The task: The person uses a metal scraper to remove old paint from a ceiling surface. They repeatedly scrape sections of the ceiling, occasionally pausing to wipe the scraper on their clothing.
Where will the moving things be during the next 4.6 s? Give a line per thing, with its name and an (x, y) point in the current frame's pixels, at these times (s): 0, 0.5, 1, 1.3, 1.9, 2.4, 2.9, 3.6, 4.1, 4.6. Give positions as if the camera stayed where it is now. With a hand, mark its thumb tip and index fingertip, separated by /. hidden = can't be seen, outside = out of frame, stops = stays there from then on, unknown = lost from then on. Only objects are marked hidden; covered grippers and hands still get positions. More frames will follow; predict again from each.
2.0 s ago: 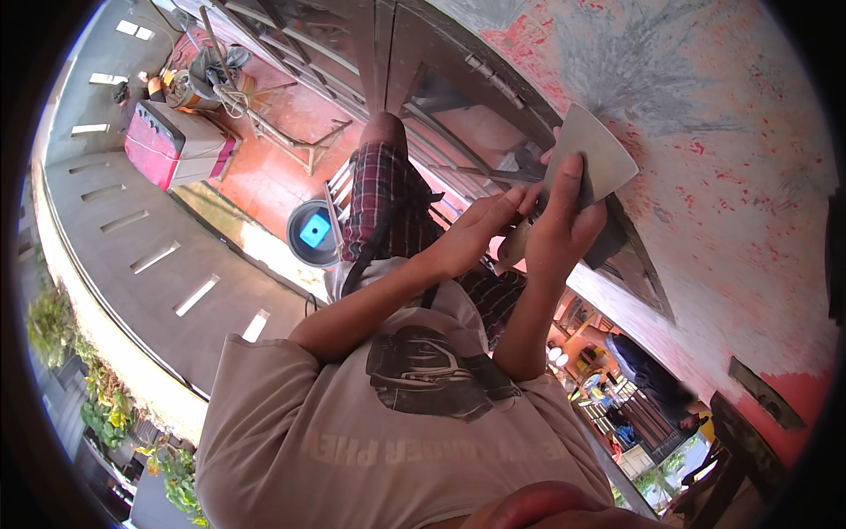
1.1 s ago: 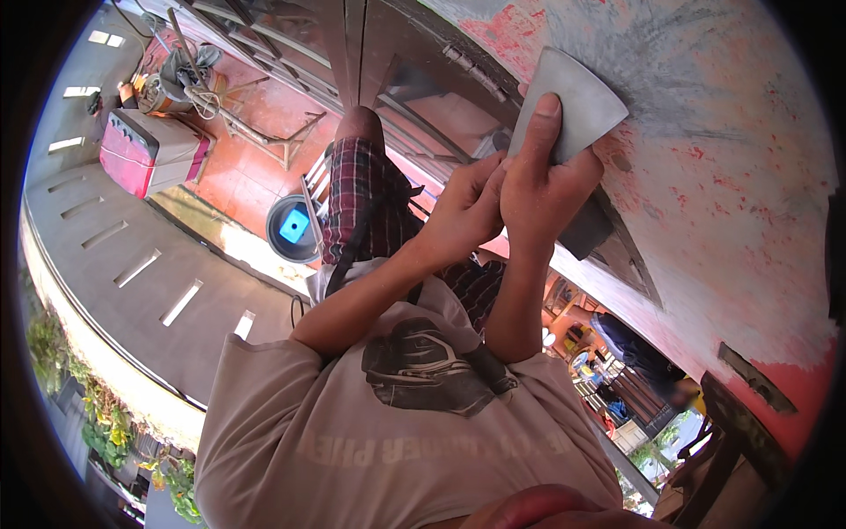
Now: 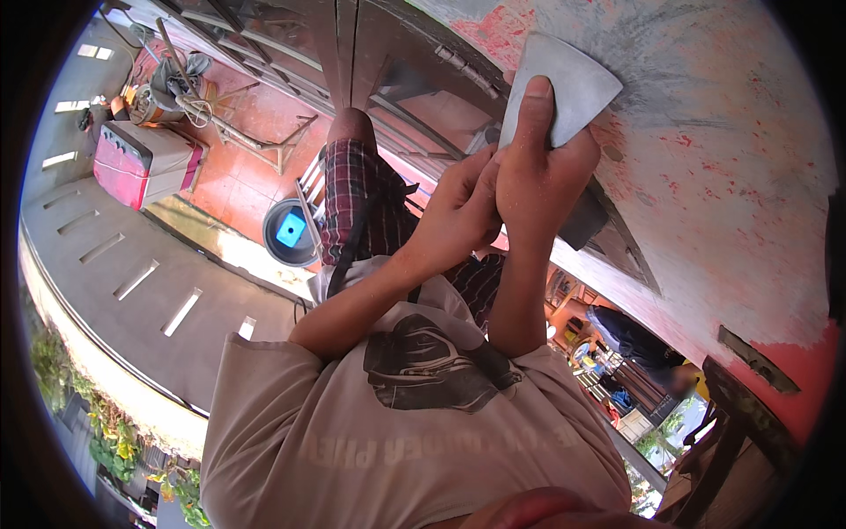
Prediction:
metal paint scraper: (553, 101) (550, 98) (519, 70) (561, 225) (541, 291) (549, 280) (568, 187) hidden hidden hidden
left hand: (497, 150)/(521, 172) (492, 148)/(522, 167) (451, 139)/(481, 150) (511, 256)/(517, 261) (516, 299)/(507, 288) (507, 298)/(521, 278) (517, 250)/(534, 211) (788, 153)/(774, 139) (816, 182)/(800, 170) unknown
right hand: (538, 88)/(523, 95) (538, 81)/(520, 88) (508, 77)/(494, 79) (577, 213)/(566, 193) (623, 292)/(613, 281) (594, 255)/(584, 257) (593, 202)/(576, 192) unknown

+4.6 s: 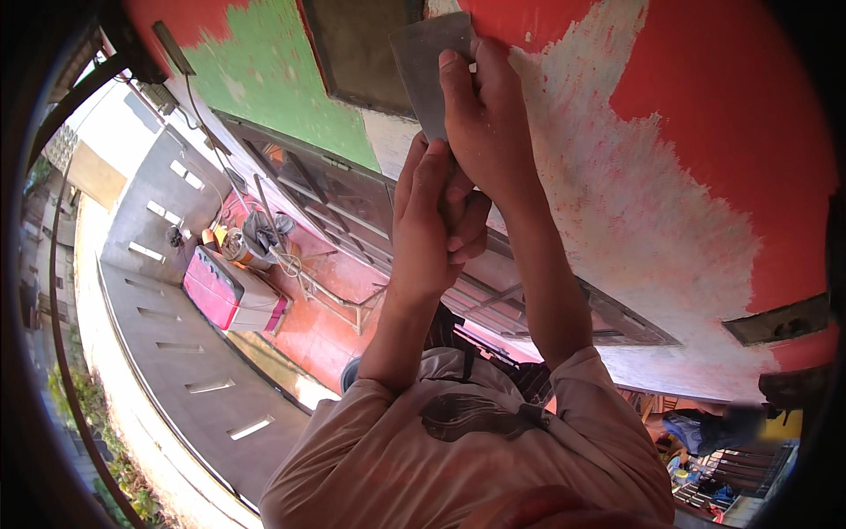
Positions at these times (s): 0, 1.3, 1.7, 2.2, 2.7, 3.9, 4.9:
metal paint scraper: (431, 90) (438, 107) (433, 89) (409, 56) (382, 30) (403, 40) (443, 334)
left hand: (436, 160)/(462, 166) (439, 168)/(462, 174) (432, 154)/(461, 166) (407, 121)/(438, 135) (385, 96)/(410, 109) (390, 99)/(403, 124) (421, 344)/(422, 350)
right hand: (455, 72)/(459, 83) (456, 84)/(464, 101) (449, 66)/(459, 91) (432, 39)/(434, 46) (411, 18)/(417, 26) (412, 17)/(423, 32) (513, 335)/(506, 340)

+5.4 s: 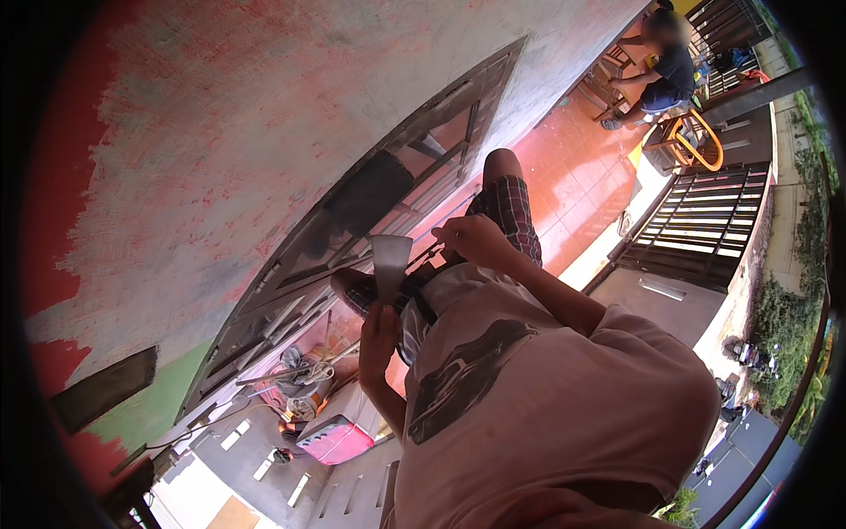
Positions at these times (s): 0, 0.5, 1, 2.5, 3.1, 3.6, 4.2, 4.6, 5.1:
metal paint scraper: (389, 272) (397, 274) (263, 279) (146, 379) (127, 392) (95, 413) (277, 291) (181, 318) (138, 330)
left hand: (389, 307)/(399, 301) (392, 326)/(400, 325) (297, 339)/(272, 288) (199, 400)/(178, 380) (175, 418)/(154, 394) (155, 423)/(131, 402) (315, 341)/(287, 314) (245, 357)/(204, 335) (205, 368)/(171, 343)
right hand: (439, 237)/(445, 234) (499, 145)/(472, 138) (265, 272)/(262, 254) (134, 375)/(145, 361) (115, 388)/(117, 373) (94, 409)/(100, 392) (318, 96)/(341, 149) (170, 311)/(187, 309) (117, 322)/(131, 320)

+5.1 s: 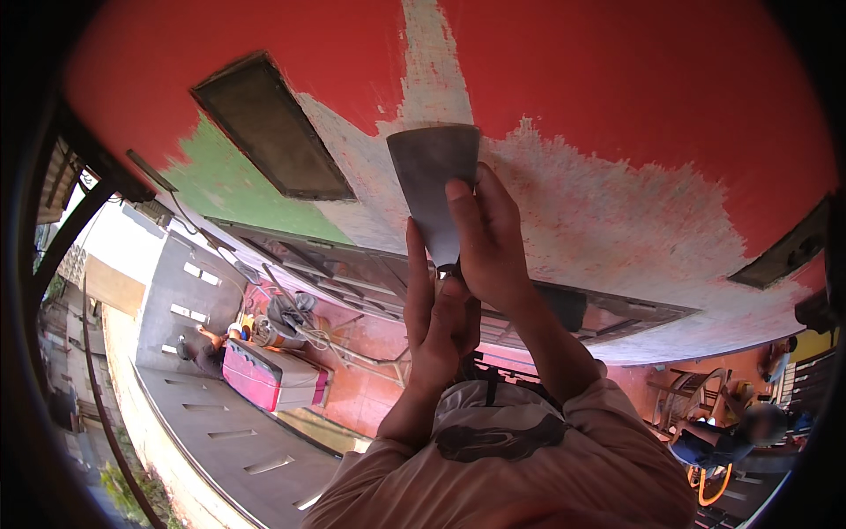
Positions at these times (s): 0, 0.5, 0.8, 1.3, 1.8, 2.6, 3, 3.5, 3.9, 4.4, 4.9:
metal paint scraper: (435, 198) (422, 174) (405, 143) (384, 122) (386, 112) (340, 23) outside (487, 364) (489, 359) (481, 357) (557, 366)
left hand: (447, 283)/(410, 229) (441, 271)/(398, 207) (430, 248)/(382, 178) (400, 246)/(360, 166) (402, 225)/(357, 142) (364, 164)/(313, 68) (307, 98)/(263, 12) (474, 381)/(482, 380) (478, 381)/(485, 381) (474, 379)/(481, 379) (534, 387)/(536, 388)
right hand: (452, 180)/(449, 191) (439, 151)/(439, 169) (424, 111)/(423, 125) (414, 101)/(412, 120) (402, 72)/(386, 89) outside/(354, 34) outside (532, 410)/(536, 399) (576, 419)/(572, 410) (568, 420)/(584, 411) (566, 396)/(556, 393)

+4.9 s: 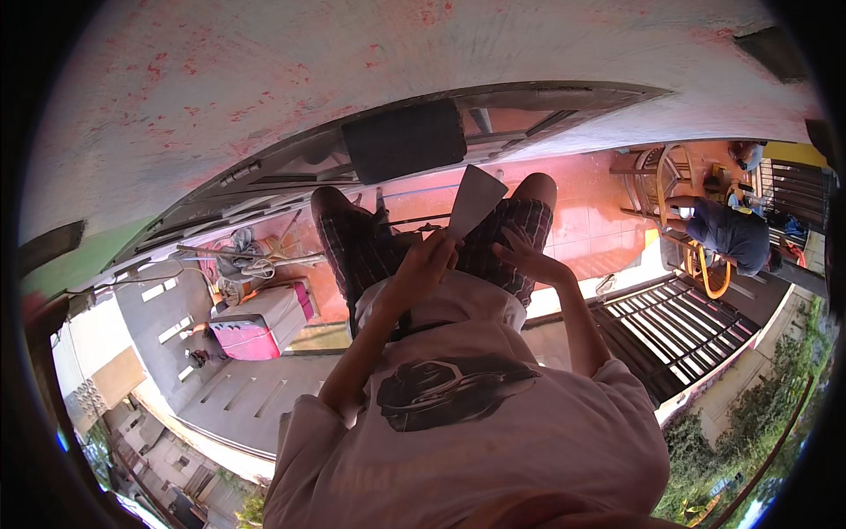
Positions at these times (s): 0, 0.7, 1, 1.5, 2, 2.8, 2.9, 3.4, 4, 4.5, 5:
metal paint scraper: (471, 206) (581, 164) (539, 192) (567, 155) (602, 135) (578, 133) (539, 133) (538, 135) (450, 195) (478, 175) (479, 170)
dark sandpaper sheet: (404, 140) (404, 140) (386, 146) (388, 151) (394, 170) (379, 183) (378, 182) (371, 183) (387, 215) (402, 197) (401, 217)
left hand: (448, 247)/(455, 245) (365, 189)/(375, 170) (338, 179)/(346, 171) (357, 179)/(355, 161) (363, 214)/(361, 172) (352, 222)/(355, 187) (353, 223)/(357, 188) (356, 227)/(356, 193) (366, 249)/(380, 203) (374, 213)/(382, 193) (325, 226)/(365, 193)
right hand: (499, 246)/(490, 237) (564, 187)/(551, 179) (532, 213)/(525, 207) (565, 199)/(577, 175) (587, 170)/(620, 147) (560, 175)/(590, 142) (549, 177)/(577, 141) (532, 183)/(553, 147) (461, 237)/(463, 221) (457, 217)/(471, 200) (435, 224)/(450, 205)

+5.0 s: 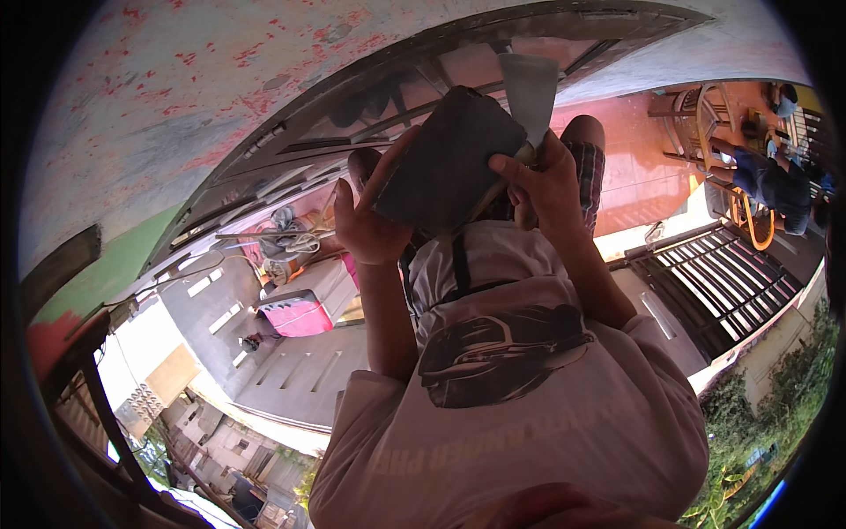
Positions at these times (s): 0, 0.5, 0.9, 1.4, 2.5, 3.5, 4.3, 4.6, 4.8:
metal paint scraper: (531, 101) (511, 94) (462, 162) (450, 182) (463, 204) (460, 204) (455, 217) (444, 193) (455, 204)
dark sandpaper sheet: (449, 161) (473, 184) (409, 159) (418, 170) (417, 176) (389, 197) (368, 203) (412, 196) (390, 205)
left hand: (365, 176)/(406, 138) (455, 192)/(455, 166) (405, 190)/(405, 149) (395, 174)/(430, 149) (424, 190)/(419, 148) (391, 200)/(390, 151) (384, 213)/(359, 155) (400, 208)/(416, 170) (393, 215)/(393, 166)
right hand: (490, 162)/(504, 142) (516, 149)/(515, 128) (498, 180)/(491, 146) (460, 206)/(452, 162) (470, 214)/(452, 179) (462, 200)/(441, 169) (457, 222)/(432, 187) (445, 224)/(431, 181) (461, 219)/(440, 182)

